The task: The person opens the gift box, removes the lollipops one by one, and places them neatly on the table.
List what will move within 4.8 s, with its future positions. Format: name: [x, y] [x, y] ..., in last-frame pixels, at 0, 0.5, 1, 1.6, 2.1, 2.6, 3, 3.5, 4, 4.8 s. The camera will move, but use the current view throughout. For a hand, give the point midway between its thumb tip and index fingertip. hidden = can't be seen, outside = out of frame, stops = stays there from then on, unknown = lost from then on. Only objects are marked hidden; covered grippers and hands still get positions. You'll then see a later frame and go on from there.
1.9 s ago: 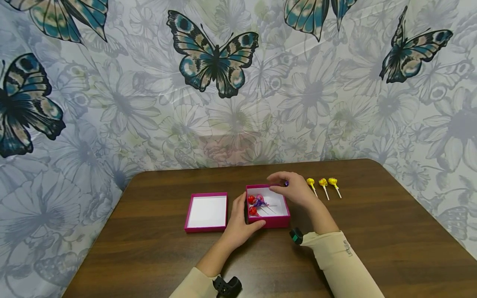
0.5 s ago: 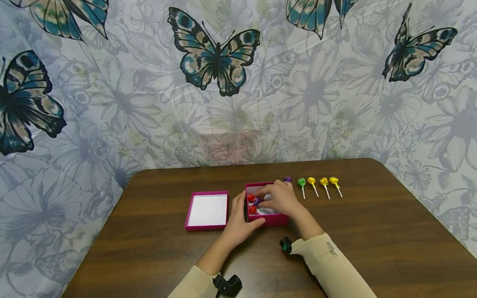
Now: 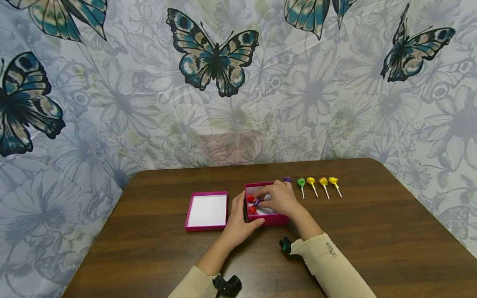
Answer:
purple lollipop: [256, 202] [256, 199] [262, 186] [288, 168] [311, 165] [329, 174] [342, 188] [343, 201] [343, 205] [343, 206]
right hand: [256, 203] [256, 199] [262, 186] [289, 169] [312, 163] [330, 175] [342, 187] [345, 201] stops

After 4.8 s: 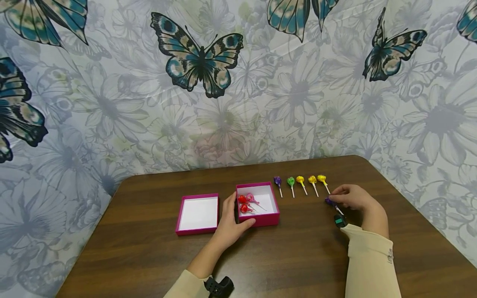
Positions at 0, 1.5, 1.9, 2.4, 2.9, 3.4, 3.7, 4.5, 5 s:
right hand: [332, 199] [322, 167] [307, 166] [276, 179] [257, 193] [247, 202] [244, 206] [244, 209] [245, 210]

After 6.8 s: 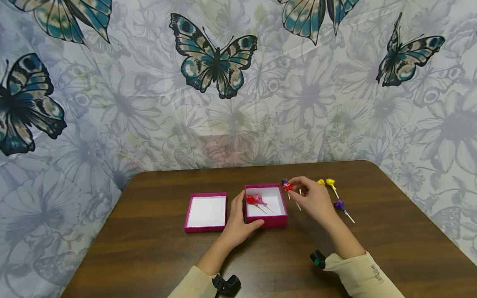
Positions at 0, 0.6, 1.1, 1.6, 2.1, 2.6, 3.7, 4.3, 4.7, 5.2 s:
red lollipop: [288, 188] [310, 194] [321, 198] [322, 205] stops
right hand: [289, 190] [312, 196] [323, 200] [323, 208] [323, 209] [322, 208] [324, 202] [316, 197] [303, 193] [283, 192]

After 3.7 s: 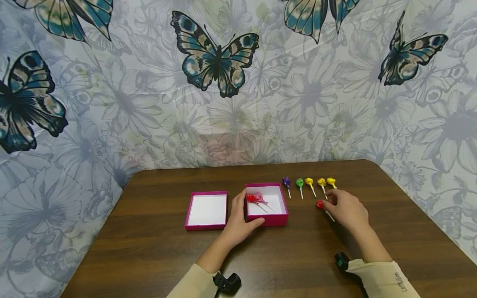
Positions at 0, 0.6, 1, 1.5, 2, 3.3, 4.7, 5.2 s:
right hand: [325, 201] [317, 196] [304, 192] [284, 191] [269, 193] [257, 199] stops

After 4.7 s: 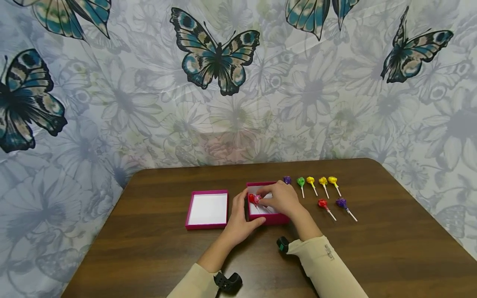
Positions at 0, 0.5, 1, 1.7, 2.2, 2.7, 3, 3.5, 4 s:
pink lollipop: [258, 199] [258, 197] [259, 195] [277, 178] [295, 180] [307, 190] [307, 197] [308, 201] [310, 201]
right hand: [257, 200] [258, 197] [259, 195] [277, 179] [294, 180] [306, 191] [307, 198] [308, 202] [308, 203]

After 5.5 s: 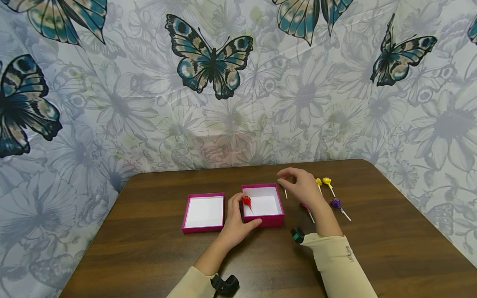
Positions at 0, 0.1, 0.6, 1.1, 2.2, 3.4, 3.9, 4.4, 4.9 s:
red lollipop: [247, 201] [247, 201] [247, 201] [247, 201] [248, 202] [249, 198] [251, 190] [268, 180] [289, 182]
right hand: [279, 179] [274, 179] [255, 187] [253, 191] [246, 201] [247, 198] [249, 191] [266, 181] [289, 183]

